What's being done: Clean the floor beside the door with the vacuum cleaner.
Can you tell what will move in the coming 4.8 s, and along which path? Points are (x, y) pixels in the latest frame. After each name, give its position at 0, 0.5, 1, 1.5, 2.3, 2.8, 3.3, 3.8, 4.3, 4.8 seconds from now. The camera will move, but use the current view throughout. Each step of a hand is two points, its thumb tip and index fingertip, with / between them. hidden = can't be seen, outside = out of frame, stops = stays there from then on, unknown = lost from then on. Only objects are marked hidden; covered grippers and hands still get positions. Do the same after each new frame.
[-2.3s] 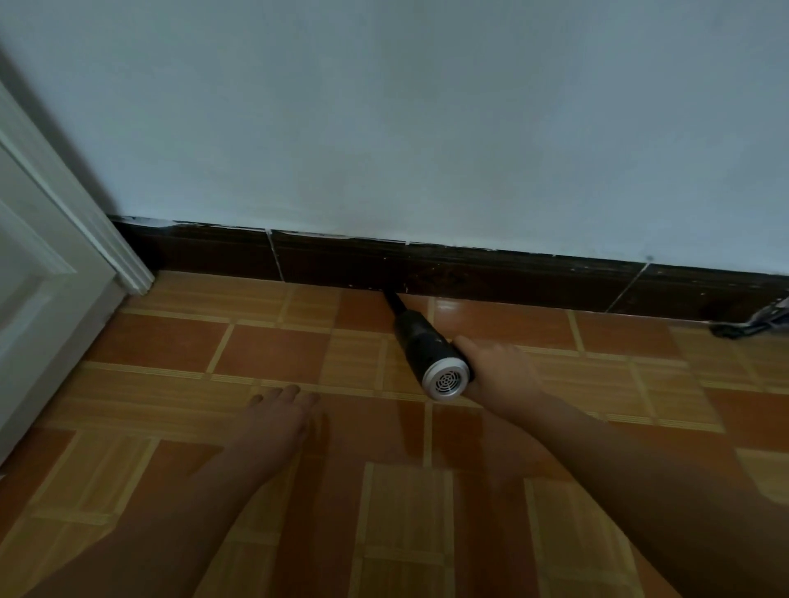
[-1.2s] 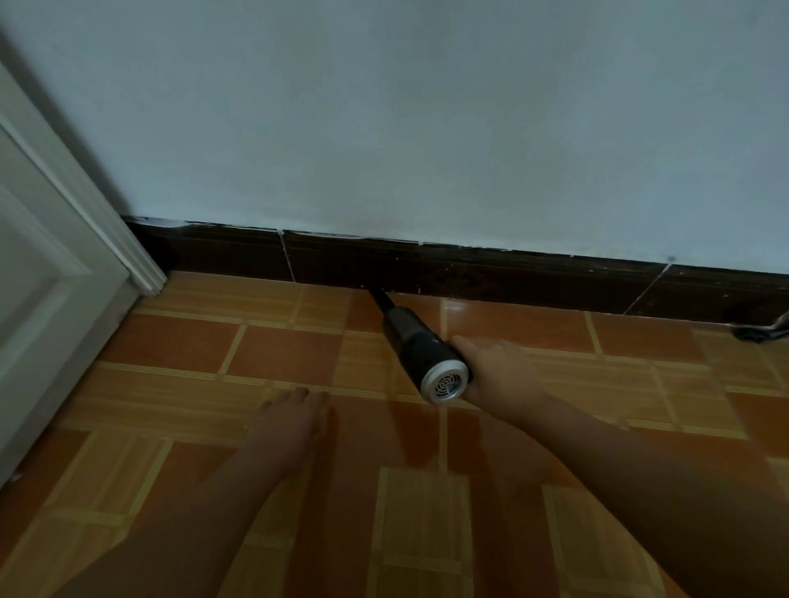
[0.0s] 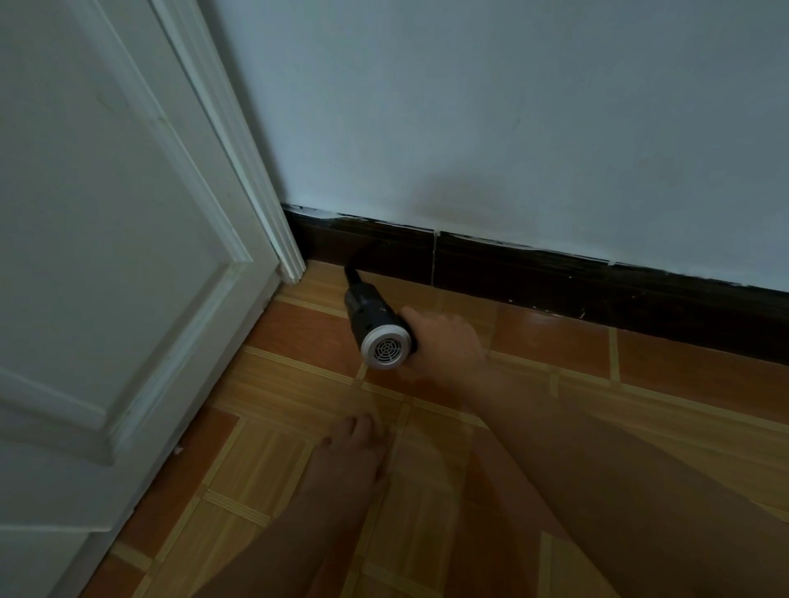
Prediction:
black handheld vacuum cleaner: (375, 323) (421, 334) (499, 362) (593, 394) (730, 442) (738, 447) (569, 398) (539, 377) (626, 406) (718, 438)
left hand: (381, 508)/(383, 461) (391, 455)/(391, 425) (384, 455)/(397, 422) (388, 458)/(397, 422) (421, 458)/(420, 418) (482, 469)/(480, 428) (493, 492)/(497, 442) (487, 494)/(491, 446) (485, 494)/(497, 444) (542, 498)/(545, 446)
right hand: (386, 351)/(392, 318) (432, 370)/(438, 332) (520, 392)/(525, 368) (619, 432)/(620, 402) (758, 490)/(760, 450) (765, 502)/(766, 459) (594, 438)/(593, 404) (557, 409)/(564, 383) (650, 445)/(654, 414) (742, 485)/(745, 440)

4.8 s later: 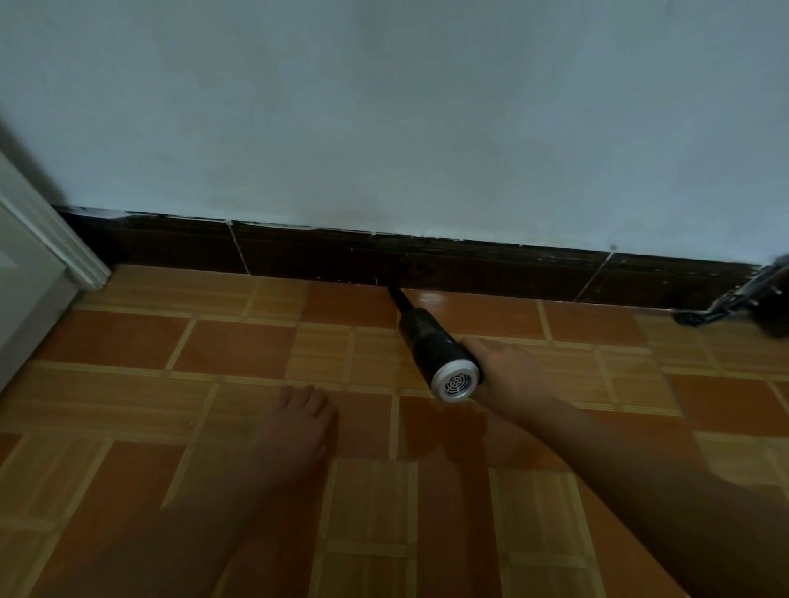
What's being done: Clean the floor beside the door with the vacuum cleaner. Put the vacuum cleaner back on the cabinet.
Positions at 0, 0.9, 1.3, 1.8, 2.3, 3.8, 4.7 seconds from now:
black handheld vacuum cleaner: (435, 350) (516, 342) (522, 287) (500, 250) (502, 248) hidden hidden
left hand: (328, 430)/(336, 390) (372, 422)/(385, 384) (352, 420)/(357, 382) (339, 420)/(344, 390) (339, 418)/(345, 386) unknown
right hand: (448, 378)/(452, 347) (521, 383)/(535, 352) (526, 318)/(514, 333) (528, 269)/(475, 302) (520, 269)/(500, 311) unknown

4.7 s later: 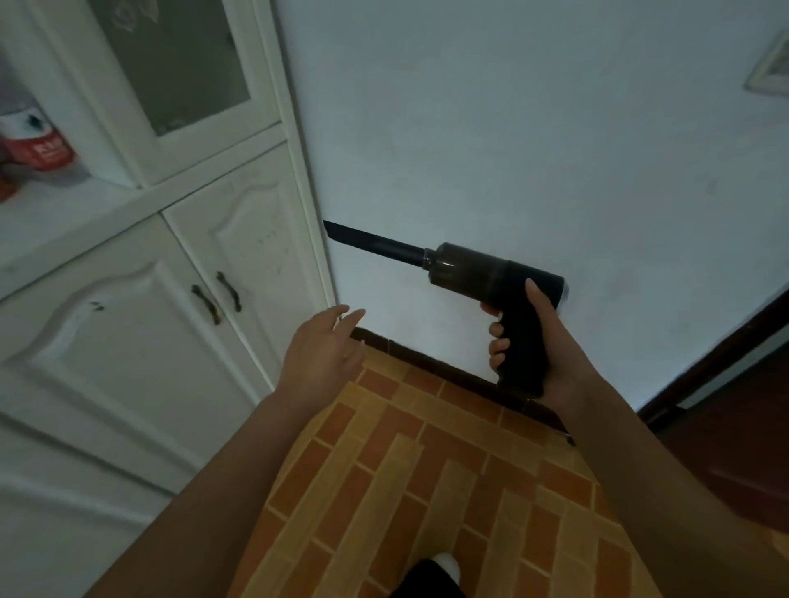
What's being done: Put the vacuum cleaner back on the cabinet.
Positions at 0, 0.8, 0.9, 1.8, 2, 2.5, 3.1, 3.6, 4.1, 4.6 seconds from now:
black handheld vacuum cleaner: (489, 279) (441, 428) (426, 464) (65, 457) outside outside outside outside outside outside
left hand: (360, 342)/(357, 310) outside/(195, 568) outside outside outside outside outside outside outside outside
right hand: (520, 285)/(481, 307) (503, 446)/(441, 457) (502, 485)/(440, 494) (120, 466)/(160, 452) (2, 365)/(57, 366) outside/(30, 260) outside/(20, 191) outside/(14, 202) outside/(24, 204) (3, 193)/(41, 192)

